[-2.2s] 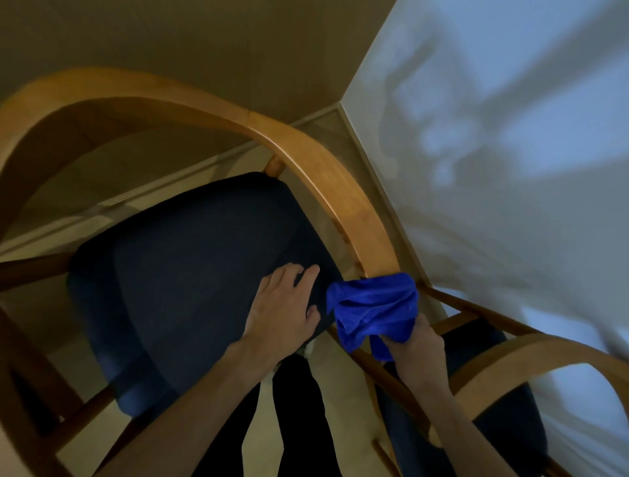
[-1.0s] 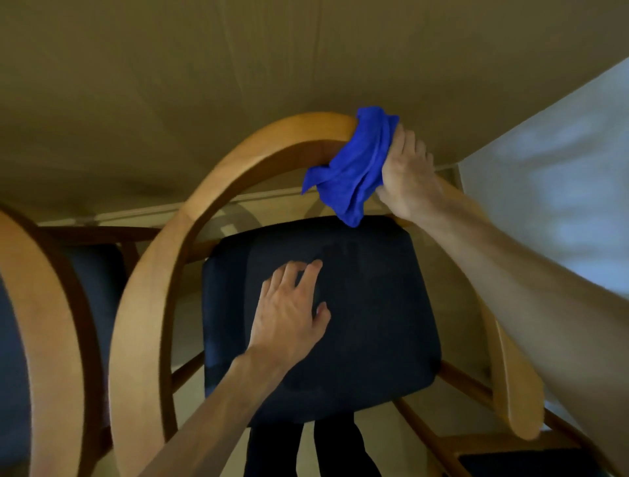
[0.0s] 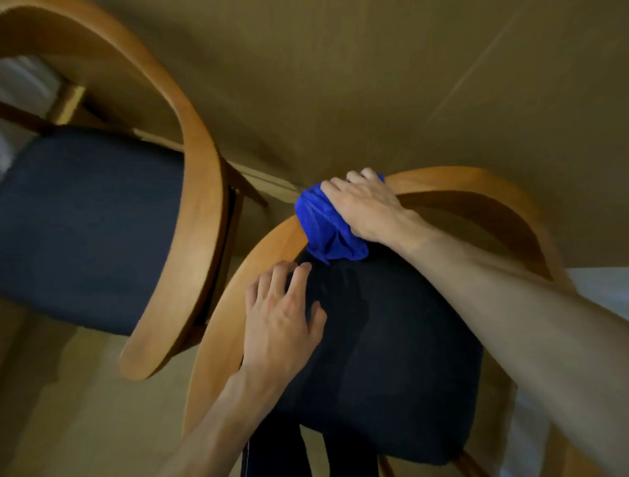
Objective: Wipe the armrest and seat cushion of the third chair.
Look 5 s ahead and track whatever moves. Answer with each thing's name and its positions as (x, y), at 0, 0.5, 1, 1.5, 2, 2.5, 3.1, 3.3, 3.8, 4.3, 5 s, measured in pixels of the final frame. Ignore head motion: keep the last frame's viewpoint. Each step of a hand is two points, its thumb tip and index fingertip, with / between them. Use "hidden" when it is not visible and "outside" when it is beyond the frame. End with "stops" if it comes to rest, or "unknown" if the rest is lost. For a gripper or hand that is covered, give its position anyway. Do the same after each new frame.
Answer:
blue cleaning cloth: (328, 222) (252, 305) (204, 409) (217, 470) (199, 441) (236, 348) (208, 455) (211, 460) (232, 338) (259, 285) (408, 189)
left hand: (316, 304)/(306, 267) (240, 380)/(204, 351) outside/(155, 453) outside outside (167, 459)/(150, 424) outside/(126, 476) outside/(133, 471) (174, 441)/(159, 406) (233, 340)/(216, 309) (380, 294)/(370, 255)
right hand: (351, 211)/(327, 185) (273, 290)/(222, 271) (221, 402)/(180, 402) (215, 475)/(227, 473) (240, 423)/(178, 421) (268, 336)/(205, 319) (219, 461)/(207, 473) (224, 458)/(217, 472) (259, 334)/(202, 316) (280, 286)/(231, 254) (429, 200)/(437, 159)

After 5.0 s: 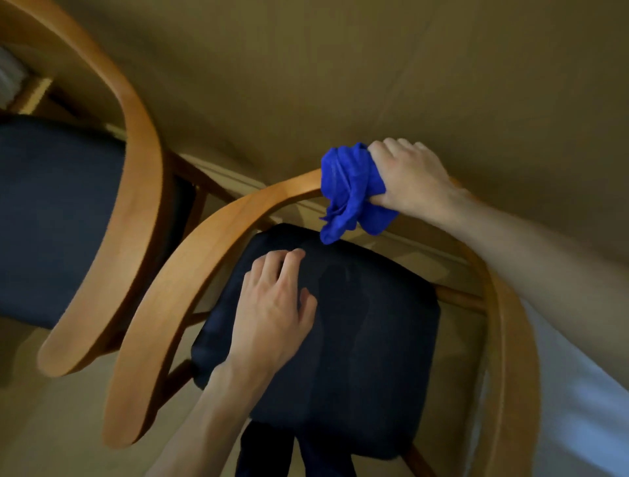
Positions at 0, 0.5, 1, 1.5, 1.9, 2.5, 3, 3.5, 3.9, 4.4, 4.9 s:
blue cleaning cloth: (351, 189) (458, 245) (484, 312) (499, 427) outside outside outside outside (489, 450) (494, 345) (465, 264)
left hand: (308, 290)/(301, 250) (402, 309)/(412, 270) (434, 378)/(451, 344) (446, 465)/(470, 430) outside outside outside (418, 456)/(440, 423) (442, 436)/(459, 404) (447, 362)/(457, 329) (404, 312)/(407, 276)
right hand: (370, 200)/(377, 160) (463, 264)/(490, 252) (480, 329)/(534, 315) (477, 439)/(544, 452) outside outside outside outside (464, 452)/(520, 469) (475, 353)/(527, 341) (464, 258)/(485, 245)

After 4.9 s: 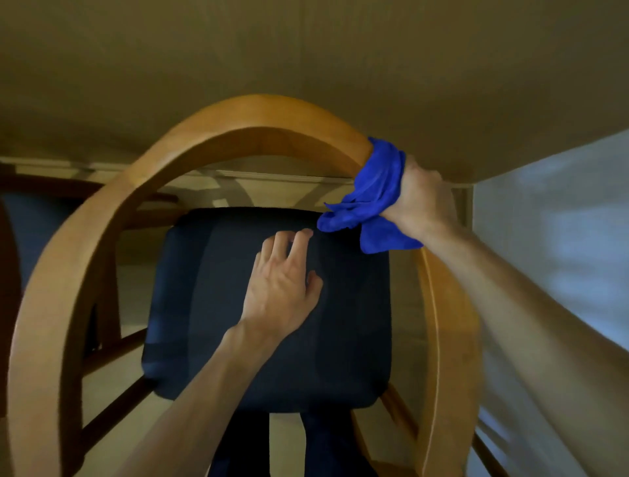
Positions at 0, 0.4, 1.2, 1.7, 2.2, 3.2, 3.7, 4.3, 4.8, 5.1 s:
blue cleaning cloth: (374, 197) (292, 147) (107, 229) (63, 323) (31, 443) (118, 414) (247, 261) (258, 261) (251, 269) (233, 275)
left hand: (311, 272)/(305, 231) (240, 294)/(222, 254) (78, 361)/(53, 334) (8, 454)/outside outside (4, 468)/outside (155, 358)/(146, 319) (242, 273)/(220, 242) (216, 285)/(209, 266) (175, 324)/(163, 299)
right hand: (367, 190)/(391, 167) (293, 152)/(301, 102) (122, 210)/(89, 203) (75, 314)/(21, 312) (33, 442)/(16, 449) (146, 413)/(126, 421) (236, 328)/(239, 295) (265, 276)/(282, 260) (238, 305)/(268, 255) (228, 297)/(231, 266)

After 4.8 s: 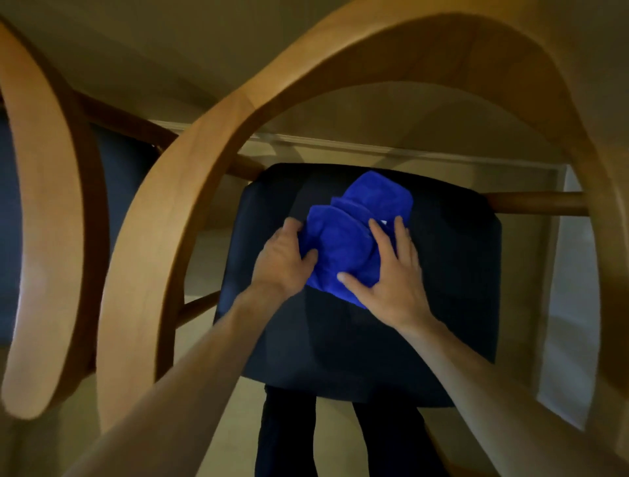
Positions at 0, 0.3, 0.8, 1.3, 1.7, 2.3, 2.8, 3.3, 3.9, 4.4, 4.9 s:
blue cleaning cloth: (354, 234) (326, 242) (276, 180) (282, 337) (293, 174) (287, 368) (297, 185) (310, 236) (387, 171) (375, 377) (412, 186)
left hand: (312, 250)/(302, 228) (265, 292)/(252, 261) (248, 312)/(233, 288) (251, 333)/(241, 298) (250, 333)/(233, 298) (250, 331)/(240, 297) (260, 353)/(248, 321) (273, 336)/(260, 302) (329, 309)/(324, 282) (334, 291)/(335, 268) (350, 312)/(355, 290)
right hand: (338, 276)/(374, 219) (319, 266)/(323, 231) (281, 203)/(288, 170) (289, 369)/(277, 334) (300, 210)/(303, 158) (322, 397)/(289, 369) (314, 225)/(299, 181) (325, 269)/(309, 231) (397, 209)/(400, 151) (394, 403)/(365, 376) (422, 221)/(404, 182)

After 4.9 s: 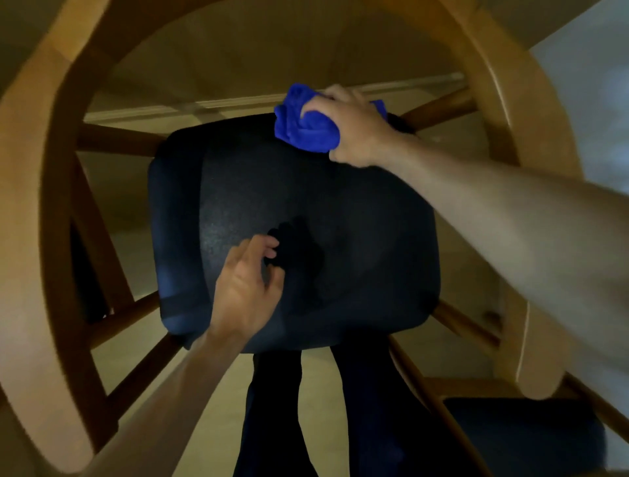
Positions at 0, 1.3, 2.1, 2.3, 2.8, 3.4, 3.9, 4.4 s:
blue cleaning cloth: (314, 120) (381, 280) (405, 169) (407, 250) (408, 224) (384, 276) (407, 216) (233, 346)
left hand: (274, 265)/(274, 242) (282, 278)/(283, 251) (284, 278)/(286, 253) (283, 277)/(283, 255) (303, 277)/(304, 256) (293, 307)/(298, 293) (264, 334)/(268, 318) (207, 425)/(213, 413)
right hand: (335, 156)/(306, 117) (387, 328)/(371, 285) (409, 213)/(413, 170) (386, 289)/(400, 248) (402, 233)/(421, 198) (366, 315)/(380, 282) (389, 220)/(417, 180) (205, 377)/(223, 342)

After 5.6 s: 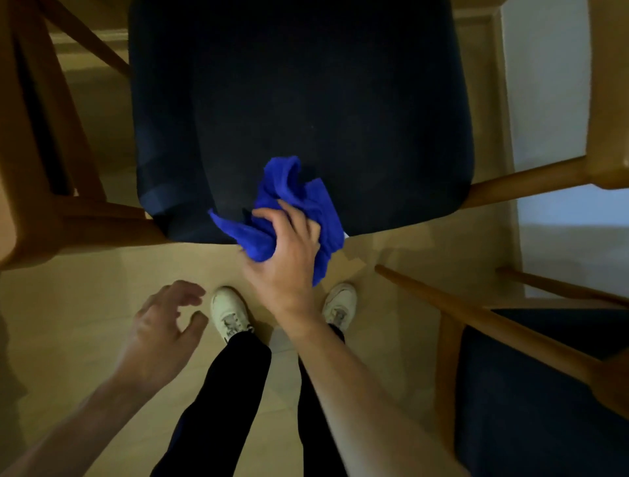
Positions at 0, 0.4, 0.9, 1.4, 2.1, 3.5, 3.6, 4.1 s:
blue cleaning cloth: (289, 218) (459, 171) (438, 180) (202, 207) (428, 145) (165, 32) (164, 32) (142, 26)
left hand: (199, 319)/(207, 297) (258, 291)/(263, 272) (269, 285)/(275, 264) (157, 286)/(159, 271) (218, 288)/(217, 264) (147, 262)/(137, 247) (140, 242)/(133, 242) (197, 197)/(152, 195)
right hand: (241, 247)/(255, 213) (429, 181)/(484, 133) (392, 189)/(424, 168) (147, 256)/(160, 220) (378, 179)/(405, 134) (116, 104)/(137, 29) (137, 106)/(145, 24) (115, 49)/outside

